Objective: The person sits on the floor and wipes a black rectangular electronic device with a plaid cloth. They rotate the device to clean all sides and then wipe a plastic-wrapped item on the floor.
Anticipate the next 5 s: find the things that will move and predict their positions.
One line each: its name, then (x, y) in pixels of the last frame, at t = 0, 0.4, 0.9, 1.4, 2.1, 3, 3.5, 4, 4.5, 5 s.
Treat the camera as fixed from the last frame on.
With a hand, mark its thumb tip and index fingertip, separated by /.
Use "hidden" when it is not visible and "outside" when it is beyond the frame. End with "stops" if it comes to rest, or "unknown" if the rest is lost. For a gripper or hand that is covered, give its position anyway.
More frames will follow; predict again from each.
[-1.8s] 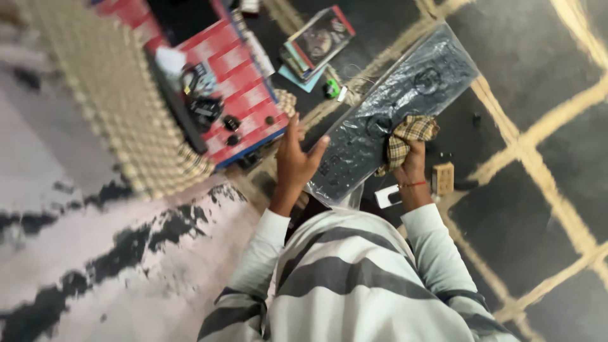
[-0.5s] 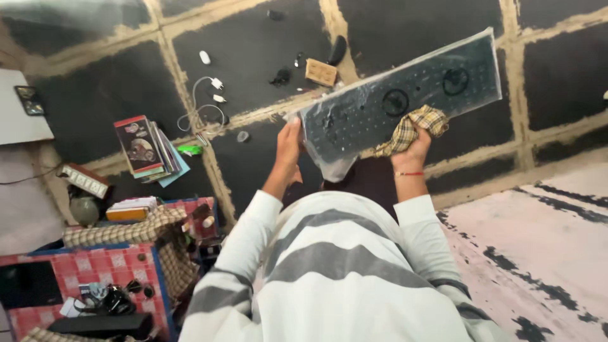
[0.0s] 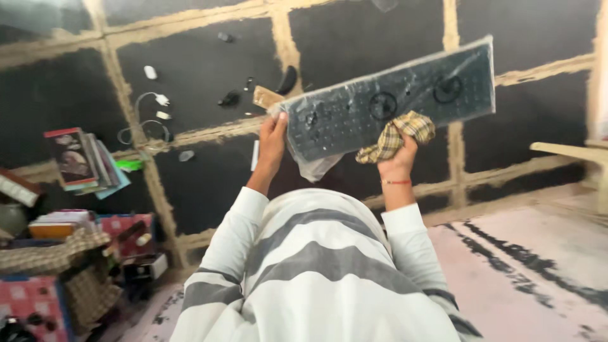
black keyboard in clear plastic wrap: (388, 105) outside outside outside outside outside outside (240, 3) (243, 11) (246, 16)
yellow plaid cloth: (397, 134) (414, 16) outside outside outside outside outside outside (241, 0) (246, 5)
left hand: (281, 114)/(290, 116) (285, 37)/(292, 38) outside outside (179, 43)/(183, 40) (259, 37)/(252, 42) (262, 55)/(259, 59) (261, 55)/(261, 51) (260, 61)/(258, 59) (263, 60)/(261, 61)
right hand: (400, 125)/(401, 122) (414, 2)/outside outside outside outside outside outside outside (237, 5)/(234, 5) (240, 7)/(241, 10)

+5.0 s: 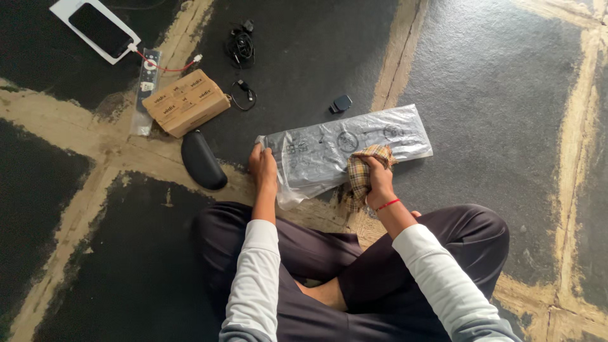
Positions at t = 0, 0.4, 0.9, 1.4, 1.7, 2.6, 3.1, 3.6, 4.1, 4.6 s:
yellow plaid cloth: (364, 171) (367, 159) (332, 147) (394, 120) (341, 132) (353, 160) (316, 159) (301, 158) (314, 152) (289, 159)
left hand: (267, 150)/(270, 148) (266, 153)/(263, 143) (266, 155)/(263, 149) (268, 156)/(263, 150) (266, 155)/(262, 148) (330, 167)/(318, 153) (305, 161)/(314, 152) (293, 158)/(289, 166) (278, 182)/(265, 147) (280, 178)/(267, 147)
right hand: (365, 157)/(362, 157) (371, 164)/(384, 154) (336, 164)/(341, 142) (389, 129)/(402, 106) (342, 158)/(341, 132) (353, 144)/(361, 146) (317, 162)/(325, 139) (303, 191)/(301, 158) (309, 181)/(308, 155) (288, 187)/(281, 159)

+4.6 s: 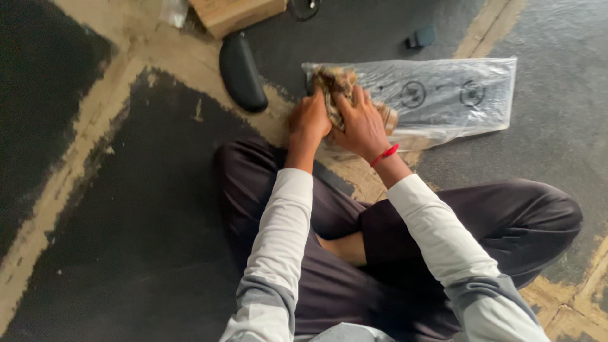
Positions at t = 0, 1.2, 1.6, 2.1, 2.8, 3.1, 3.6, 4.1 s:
yellow plaid cloth: (344, 97) (368, 99) (465, 78) (448, 91) (365, 114) (367, 111) (321, 96) (366, 111)
left hand: (323, 117)/(316, 77) (316, 125)/(309, 73) (317, 124)/(310, 73) (319, 123)/(310, 74) (332, 107)/(332, 62) (381, 137)/(395, 97) (331, 112)/(330, 65) (373, 127)/(398, 103)
right hand: (334, 130)/(335, 95) (370, 131)/(354, 106) (454, 81)/(464, 55) (440, 85)/(464, 75) (401, 114)/(411, 68) (410, 121)/(420, 65) (410, 122)/(410, 67) (411, 119)/(412, 67)

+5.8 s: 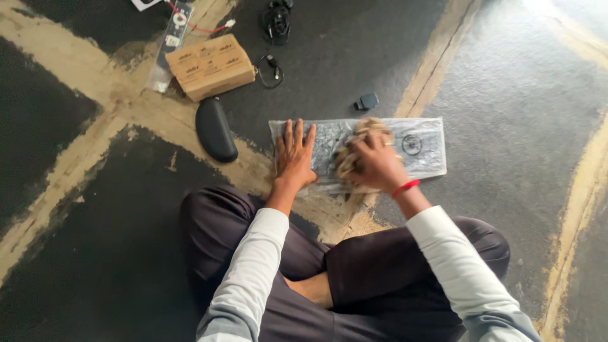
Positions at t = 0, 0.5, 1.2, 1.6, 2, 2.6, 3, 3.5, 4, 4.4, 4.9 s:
yellow plaid cloth: (363, 152) (417, 139) (339, 152) (351, 149) (328, 136) (318, 130) (340, 141) (338, 152) (359, 153) (353, 183) (333, 178)
left hand: (315, 177)/(312, 123) (316, 180)/(310, 123) (315, 172)/(311, 121) (326, 177)/(325, 121) (335, 169)/(340, 122) (322, 163)/(327, 120) (327, 168)/(338, 141) (332, 154)/(337, 140) (310, 162)/(309, 156) (311, 190)/(312, 178) (303, 195)/(305, 186)
right hand: (352, 176)/(354, 140) (408, 143)/(420, 121) (346, 170)/(338, 134) (359, 158)/(370, 125) (343, 148)/(344, 130) (349, 153)/(354, 121) (341, 180)/(343, 138) (333, 182)/(342, 139) (351, 181)/(363, 146) (361, 193)/(358, 170) (343, 191)/(340, 164)

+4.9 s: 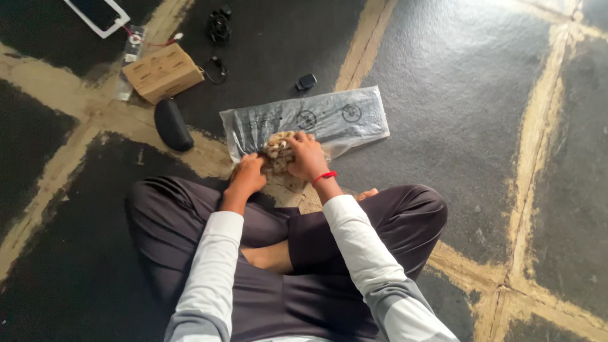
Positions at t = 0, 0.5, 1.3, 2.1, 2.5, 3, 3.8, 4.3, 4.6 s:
black keyboard in clear plastic wrap: (306, 125) (306, 123) (300, 125) (304, 126) (296, 119) (289, 116) (289, 115) (288, 117) (291, 121)
yellow plaid cloth: (282, 154) (291, 173) (284, 154) (298, 158) (286, 147) (281, 141) (282, 137) (309, 113) (307, 125)
left hand: (262, 176)/(263, 168) (262, 178)/(264, 168) (280, 164)/(272, 144) (282, 162)/(278, 139) (272, 154)/(267, 136) (265, 146)/(262, 130) (279, 155)/(276, 137) (230, 155)/(223, 144) (225, 154)/(211, 148)
right hand: (294, 165)/(286, 140) (304, 169)/(301, 154) (283, 160)/(296, 148) (376, 124)/(396, 115) (367, 115)/(382, 114) (364, 135)/(368, 114) (290, 168)/(280, 130) (317, 138)/(314, 115) (304, 144)/(308, 120)

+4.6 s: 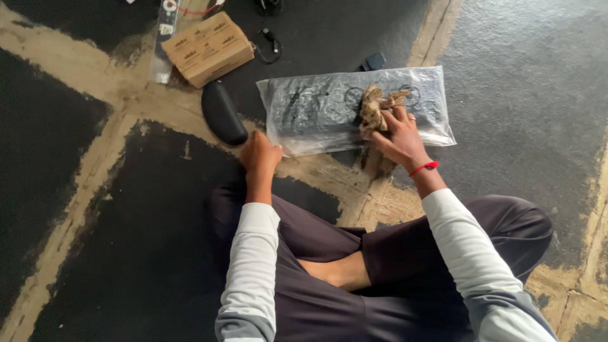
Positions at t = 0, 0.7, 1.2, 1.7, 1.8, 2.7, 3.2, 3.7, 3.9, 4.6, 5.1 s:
yellow plaid cloth: (378, 116) (292, 136) (324, 144) (431, 106) (402, 104) (379, 126) (396, 120) (343, 143) (348, 139) (285, 126) (312, 131)
left hand: (278, 145)/(262, 138) (269, 149)/(262, 149) (270, 157)/(266, 155) (276, 140)/(265, 135) (291, 140)/(282, 137) (325, 155)/(318, 149) (325, 155)/(317, 149) (325, 147)/(319, 118) (353, 171)/(355, 130) (296, 139)/(286, 118) (327, 151)/(316, 124)
right hand: (373, 137)/(380, 111) (316, 150)/(303, 132) (338, 162)/(332, 140) (440, 117)/(451, 107) (412, 130)/(425, 108) (387, 136)/(383, 123) (393, 139)/(398, 125) (387, 159)/(384, 134) (389, 163)/(387, 137) (374, 159)/(372, 141) (373, 160)/(372, 142)

